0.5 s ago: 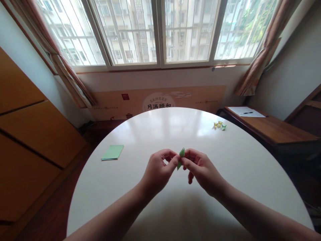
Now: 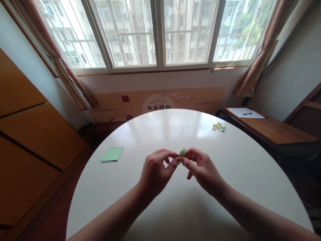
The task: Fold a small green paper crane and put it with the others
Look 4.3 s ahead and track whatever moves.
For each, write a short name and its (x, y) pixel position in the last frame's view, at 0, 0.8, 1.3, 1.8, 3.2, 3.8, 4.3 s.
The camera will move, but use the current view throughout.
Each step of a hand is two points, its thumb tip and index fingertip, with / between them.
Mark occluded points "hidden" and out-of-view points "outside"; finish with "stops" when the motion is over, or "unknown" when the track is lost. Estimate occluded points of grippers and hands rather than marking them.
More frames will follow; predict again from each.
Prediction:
small green paper crane: (182, 154) (177, 158) (179, 157) (181, 155) stops
left hand: (179, 159)/(180, 160) (178, 155)/(177, 162) (177, 157)/(177, 151) (179, 160)/(179, 162) (178, 160)/(181, 156) (177, 158)/(181, 156) (179, 160)/(180, 165)

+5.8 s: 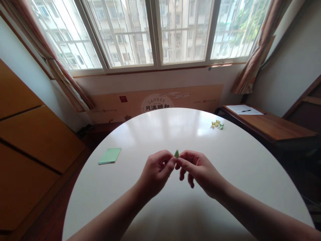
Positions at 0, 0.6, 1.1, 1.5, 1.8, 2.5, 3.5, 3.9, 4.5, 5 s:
left hand: (177, 159)/(175, 169) (178, 161)/(177, 161) (178, 162)/(177, 160) (174, 162)/(179, 159) (173, 161)/(179, 159) (174, 166)/(181, 164) (176, 159)/(173, 160) (176, 159)/(176, 157) stops
right hand: (176, 159)/(176, 166) (178, 159)/(179, 160) (178, 160)/(176, 161) (178, 160)/(176, 159) (178, 160)/(176, 159) (179, 161)/(175, 160) (177, 163)/(179, 160) (176, 163)/(176, 157) (177, 163)/(179, 163) (179, 161)/(180, 152)

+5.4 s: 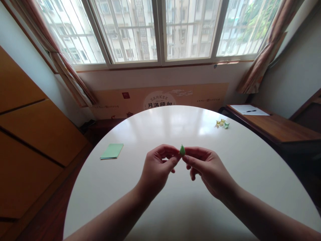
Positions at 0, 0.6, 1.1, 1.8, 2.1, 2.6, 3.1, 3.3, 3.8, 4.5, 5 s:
left hand: (185, 156)/(180, 155) (181, 157)/(181, 155) (180, 159)/(181, 159) (181, 158)/(182, 157) (182, 157)/(183, 160) (181, 157)/(183, 158) (181, 157)/(180, 158) (181, 157)/(178, 155) (185, 158)/(183, 161) stops
right hand: (183, 157)/(179, 151) (182, 161)/(181, 158) (181, 162)/(180, 158) (182, 158)/(180, 160) (182, 157)/(180, 160) (185, 151)/(180, 160) (182, 158)/(181, 161) (183, 158)/(180, 161) (183, 161)/(180, 158) (182, 159)/(181, 160) (183, 159)/(181, 161)

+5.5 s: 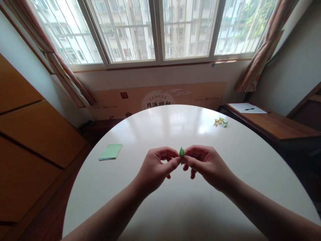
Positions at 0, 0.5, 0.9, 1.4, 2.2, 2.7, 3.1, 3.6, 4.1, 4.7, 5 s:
left hand: (183, 160)/(183, 160) (183, 159)/(183, 160) (183, 156)/(180, 158) (183, 157)/(185, 158) (179, 153)/(176, 149) (179, 156)/(180, 152) (179, 158)/(181, 154) (180, 157)/(180, 160) (180, 156)/(180, 156) (178, 158)/(180, 162) (178, 157)/(181, 160)
right hand: (180, 162)/(180, 161) (180, 160)/(180, 163) (182, 156)/(179, 158) (181, 159)/(189, 158) (181, 155)/(178, 157) (181, 157)/(179, 160) (180, 157)/(179, 160) (180, 158)/(179, 159) (179, 161)/(177, 159) (181, 156)/(178, 162) (180, 156)/(178, 160)

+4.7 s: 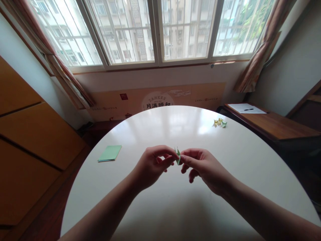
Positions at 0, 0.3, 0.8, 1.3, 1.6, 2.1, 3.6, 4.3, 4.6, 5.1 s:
left hand: (177, 159)/(179, 163) (177, 158)/(180, 161) (178, 159)/(177, 156) (180, 159)/(178, 162) (180, 160)/(178, 162) (180, 159)/(180, 163) (178, 155)/(176, 160) (181, 155)/(179, 161) (179, 154)/(177, 161) (177, 152)/(176, 159)
right hand: (179, 157)/(177, 163) (179, 156)/(177, 161) (180, 159)/(178, 164) (179, 157)/(178, 161) (179, 157)/(176, 161) (179, 160)/(179, 163) (180, 153)/(177, 163) (177, 157)/(177, 164) (174, 164)/(175, 168) (181, 149)/(175, 156)

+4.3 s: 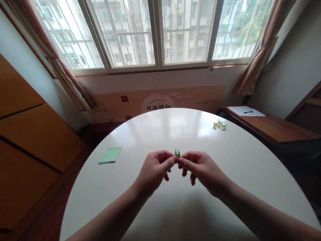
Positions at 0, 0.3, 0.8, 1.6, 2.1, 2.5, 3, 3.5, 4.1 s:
small green paper crane: (178, 155) (178, 156) (176, 155) (180, 164) (182, 164) (180, 163) (181, 161) (180, 165) (180, 164)
left hand: (181, 158)/(179, 163) (179, 157)/(178, 163) (178, 154)/(176, 161) (177, 158)/(177, 157) (178, 160)/(178, 160) (178, 161)/(178, 164) (179, 161)/(180, 164) (173, 153)/(173, 159) (179, 165)/(180, 167)
right hand: (177, 160)/(177, 167) (175, 167)/(176, 170) (181, 151)/(175, 158) (177, 165)/(182, 171) (178, 166)/(182, 170) (176, 170)/(178, 170) (179, 162)/(180, 166) (178, 167)/(179, 172) (178, 166)/(180, 171)

